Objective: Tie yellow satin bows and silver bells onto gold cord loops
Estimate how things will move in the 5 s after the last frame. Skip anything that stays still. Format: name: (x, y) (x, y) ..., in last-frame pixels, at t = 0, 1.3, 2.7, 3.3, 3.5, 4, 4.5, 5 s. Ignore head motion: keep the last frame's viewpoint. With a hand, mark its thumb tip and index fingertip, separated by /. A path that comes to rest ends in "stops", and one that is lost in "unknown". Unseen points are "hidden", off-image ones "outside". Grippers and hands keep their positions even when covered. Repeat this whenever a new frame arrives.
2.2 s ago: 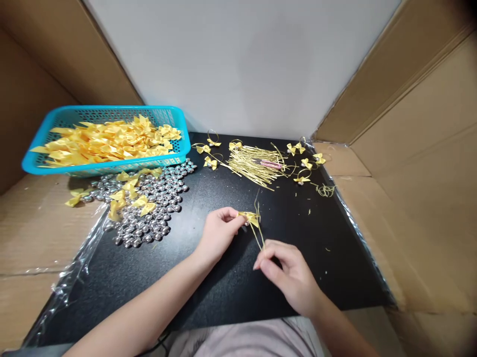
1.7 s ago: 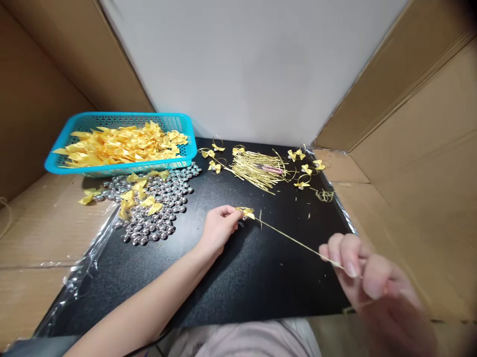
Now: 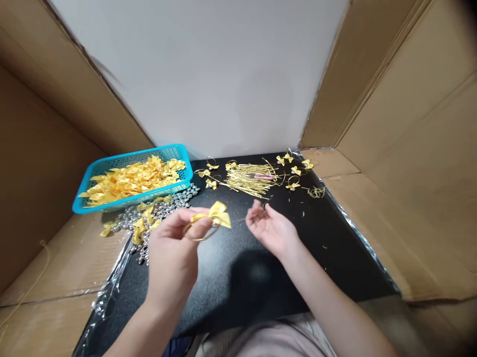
yellow satin bow with silver bell and gold cord loop: (217, 215) (243, 210) (245, 217) (245, 219) (246, 220) stops
left hand: (211, 216)/(203, 223) (242, 209)/(237, 219) (245, 218)/(239, 223) (245, 221)/(240, 225) (246, 222)/(241, 226) (248, 219)/(241, 227) (247, 221)/(240, 229) (245, 222)/(238, 232)
right hand: (263, 205)/(260, 203) (251, 218)/(250, 211) (255, 227)/(254, 230) (256, 224)/(255, 230) (256, 226)/(255, 231) (255, 224)/(255, 229) stops

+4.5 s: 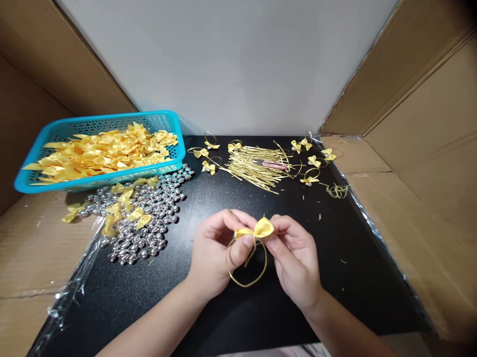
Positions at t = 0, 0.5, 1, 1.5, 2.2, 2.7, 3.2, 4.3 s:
yellow satin bow with silver bell and gold cord loop: (256, 233) (256, 236) (254, 229) (255, 221) (253, 221) (255, 221) (254, 221) (257, 225)
left hand: (258, 236)/(246, 243) (256, 239)/(242, 246) (254, 230)/(244, 238) (257, 221)/(246, 233) (256, 221)/(245, 226) (258, 223)/(245, 231) (256, 226)/(241, 235) (260, 229)/(245, 239)

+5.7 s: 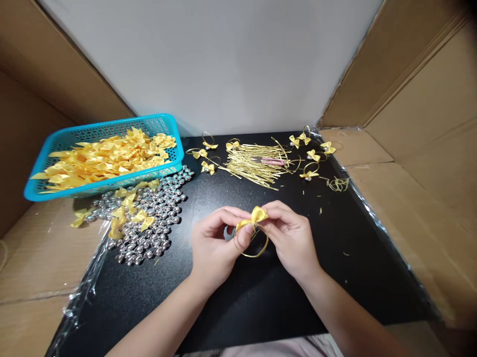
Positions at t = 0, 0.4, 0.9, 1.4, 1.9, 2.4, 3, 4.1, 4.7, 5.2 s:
right hand: (253, 220)/(254, 220) (254, 218)/(255, 219) (252, 232)/(249, 233) (252, 228)/(253, 236) (248, 236)/(256, 234) (253, 231)/(257, 237) (251, 233)/(257, 232) (256, 225)/(254, 236) (261, 226)/(259, 238) (255, 231)/(257, 244)

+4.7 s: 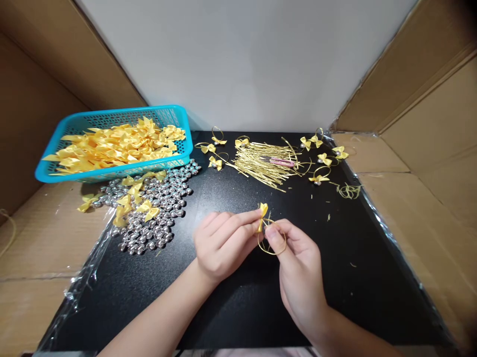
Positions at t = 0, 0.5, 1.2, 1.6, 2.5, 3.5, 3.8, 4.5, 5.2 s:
yellow satin bow with silver bell and gold cord loop: (263, 217) (264, 218) (265, 222) (262, 215) (263, 222) (261, 219) (261, 222) (264, 225) (263, 237)
left hand: (262, 227)/(261, 228) (265, 227)/(260, 229) (271, 231)/(262, 233) (266, 224)/(258, 227) (266, 232)/(263, 233) (267, 223)/(263, 229) (265, 226)/(262, 232) (267, 231)/(264, 235) (276, 240)/(267, 243)
right hand: (269, 228)/(265, 239) (263, 232)/(263, 246) (265, 237)/(263, 251) (259, 257)/(258, 266) (268, 222)/(267, 227) (272, 220)/(269, 224) (271, 219)/(270, 224) (271, 227)/(273, 232) (268, 232)/(272, 237)

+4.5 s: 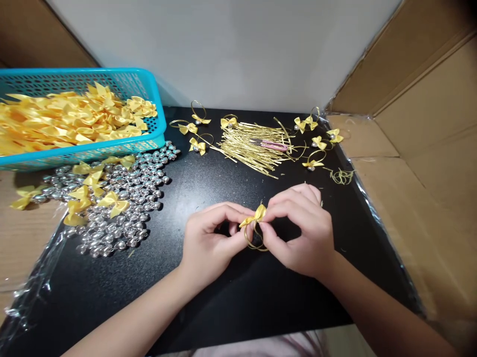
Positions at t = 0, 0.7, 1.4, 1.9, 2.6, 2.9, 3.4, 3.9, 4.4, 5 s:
yellow satin bow with silver bell and gold cord loop: (255, 218) (254, 231) (255, 230) (254, 229) (253, 222) (252, 220) (253, 219) (252, 218) (248, 217) (255, 215)
left hand: (259, 224)/(255, 229) (269, 234)/(259, 238) (274, 238)/(257, 241) (270, 237)/(255, 240) (258, 227)/(255, 232) (258, 225)/(253, 232) (257, 226)/(254, 231) (254, 223)/(254, 228) (251, 219)/(251, 225) (253, 227)/(255, 231)
right hand: (263, 219)/(266, 226) (260, 225)/(264, 230) (258, 229)/(266, 234) (256, 228)/(264, 234) (252, 226)/(262, 227) (256, 225)/(264, 227) (263, 219)/(261, 220) (262, 218)/(260, 227) (257, 218)/(255, 215) (260, 224)/(261, 232)

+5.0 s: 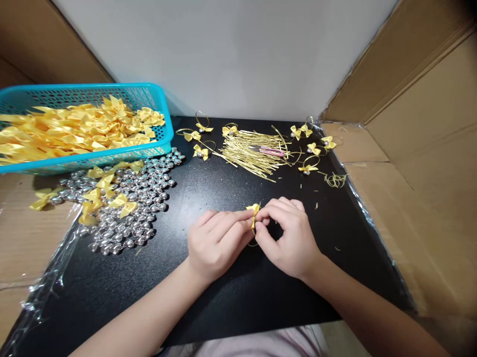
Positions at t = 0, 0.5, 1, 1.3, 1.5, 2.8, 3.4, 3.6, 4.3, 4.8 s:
right hand: (258, 222)/(260, 230) (260, 221)/(266, 232) (261, 225)/(267, 233) (260, 222)/(268, 231) (260, 224)/(269, 230) (254, 226)/(257, 227) (259, 219)/(260, 220) (257, 221)/(253, 219) (258, 217)/(253, 222) (263, 212)/(259, 220)

